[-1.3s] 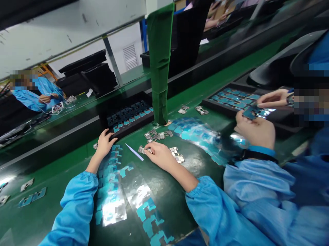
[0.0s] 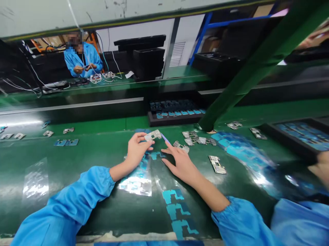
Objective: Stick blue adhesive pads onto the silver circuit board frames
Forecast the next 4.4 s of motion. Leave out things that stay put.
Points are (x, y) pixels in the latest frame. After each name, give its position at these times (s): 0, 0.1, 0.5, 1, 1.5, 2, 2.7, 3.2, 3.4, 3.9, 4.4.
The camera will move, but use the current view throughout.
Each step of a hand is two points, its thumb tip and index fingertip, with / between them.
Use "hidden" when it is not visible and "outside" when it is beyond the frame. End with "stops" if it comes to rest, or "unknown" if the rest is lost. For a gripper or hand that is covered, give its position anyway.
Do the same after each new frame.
silver circuit board frame: (153, 135) (156, 138) (157, 141) (161, 142) (163, 145) (166, 150) (170, 156) stops
blue adhesive pad: (156, 156) (158, 155) (166, 155) (167, 154) (172, 149) (173, 146) (169, 156) stops
left hand: (153, 141)/(146, 135) (156, 145)/(150, 137) (157, 149)/(154, 143) (159, 157)/(160, 145) (158, 148)/(158, 146) (165, 156)/(161, 147) (168, 164)/(165, 151) stops
right hand: (164, 157)/(163, 142) (164, 157)/(164, 143) (167, 155)/(167, 154) (172, 154)/(168, 154) (179, 152)/(177, 146) (181, 148)/(180, 149) (178, 154)/(179, 155) (177, 154)/(178, 155) stops

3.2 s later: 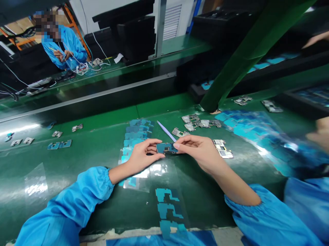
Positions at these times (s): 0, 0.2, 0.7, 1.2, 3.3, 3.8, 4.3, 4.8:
silver circuit board frame: (167, 148) (167, 148) (168, 148) (168, 148) (177, 159) (135, 106) (145, 99) (149, 102)
blue adhesive pad: (167, 148) (166, 148) (167, 148) (167, 147) (170, 155) (137, 105) (145, 99) (149, 102)
left hand: (166, 158)/(161, 143) (165, 158)/(161, 144) (165, 157)/(161, 144) (164, 156)/(160, 144) (166, 148)/(164, 144) (135, 104)/(134, 107) (145, 102)/(144, 103) (146, 103)/(144, 103)
right hand: (174, 145)/(176, 145) (174, 145)/(175, 146) (173, 145)/(174, 145) (172, 145)/(174, 145) (166, 150)/(164, 140) (187, 128)/(188, 119) (176, 129)/(177, 125) (170, 131)/(174, 129)

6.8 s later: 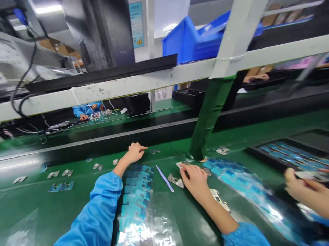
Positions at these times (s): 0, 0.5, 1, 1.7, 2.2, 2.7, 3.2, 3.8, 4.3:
silver circuit board frame: (116, 162) (130, 162) (150, 161) (163, 200) (163, 197) (162, 191) (164, 191) (164, 191) (167, 191)
blue adhesive pad: outside outside outside (172, 239) (171, 201) (169, 200) stops
right hand: (183, 169)/(179, 166) (181, 169)/(180, 169) (167, 206)/(164, 201) outside/(178, 243) (177, 202)/(181, 203) (174, 199)/(177, 204) (174, 199)/(177, 205) (175, 201)/(177, 206) (175, 202)/(177, 206)

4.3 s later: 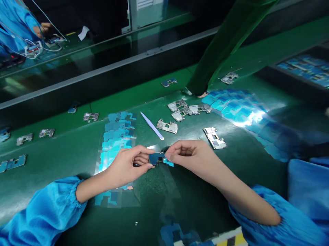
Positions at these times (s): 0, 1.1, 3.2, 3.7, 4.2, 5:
silver circuit board frame: (159, 159) (187, 155) (96, 87) stops
silver circuit board frame: (91, 117) (91, 117) (91, 117) (116, 106) (159, 142) (160, 146)
blue adhesive pad: (160, 159) (183, 152) (96, 87) stops
blue adhesive pad: (176, 234) (176, 234) outside (170, 129) (163, 141) (161, 145)
left hand: (153, 167)/(155, 155) (159, 137)/(151, 135) outside/(160, 217) (114, 112)/(111, 105) (157, 153)/(156, 137) (156, 153)/(156, 136)
right hand: (166, 157)/(167, 159) (174, 149)/(169, 138) outside (182, 131)/(180, 132) (176, 138)/(176, 137) (169, 144)/(171, 143)

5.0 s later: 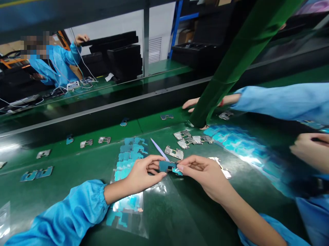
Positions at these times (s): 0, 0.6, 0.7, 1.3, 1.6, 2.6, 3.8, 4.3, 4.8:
silver circuit board frame: (169, 167) (170, 168) (170, 168) (170, 167) (170, 167) (170, 167) (157, 127) stops
silver circuit board frame: (104, 139) (104, 139) (104, 139) (104, 139) (104, 139) (104, 139) (104, 139) (104, 139) (136, 139)
blue adhesive pad: (170, 167) (171, 168) (171, 168) (171, 167) (171, 168) (170, 167) (157, 127) stops
blue adhesive pad: hidden hidden hidden hidden hidden hidden outside outside (215, 239)
left hand: (166, 175)/(165, 159) (166, 176)/(165, 162) (166, 176)/(165, 162) (167, 176)/(165, 160) (168, 177)/(165, 161) (167, 176)/(164, 162) (172, 194)/(168, 179) outside (141, 154)/(142, 150)
right hand: (177, 167)/(179, 167) (178, 166)/(180, 167) (178, 166)/(179, 167) (179, 167)/(181, 167) (178, 167)/(180, 167) (177, 164)/(179, 167) outside/(188, 233) outside (224, 222)/(218, 207)

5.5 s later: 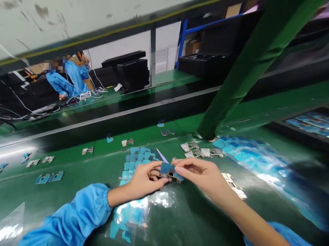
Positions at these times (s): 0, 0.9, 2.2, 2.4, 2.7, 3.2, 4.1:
silver circuit board frame: (169, 174) (167, 164) (171, 164) (170, 164) (171, 163) (173, 164) (179, 168)
right hand: (177, 167)/(177, 168) (173, 170)/(175, 175) (175, 171)/(175, 175) (174, 171)/(175, 175) (174, 170)/(174, 175) (175, 171)/(175, 175) (177, 164)/(185, 169)

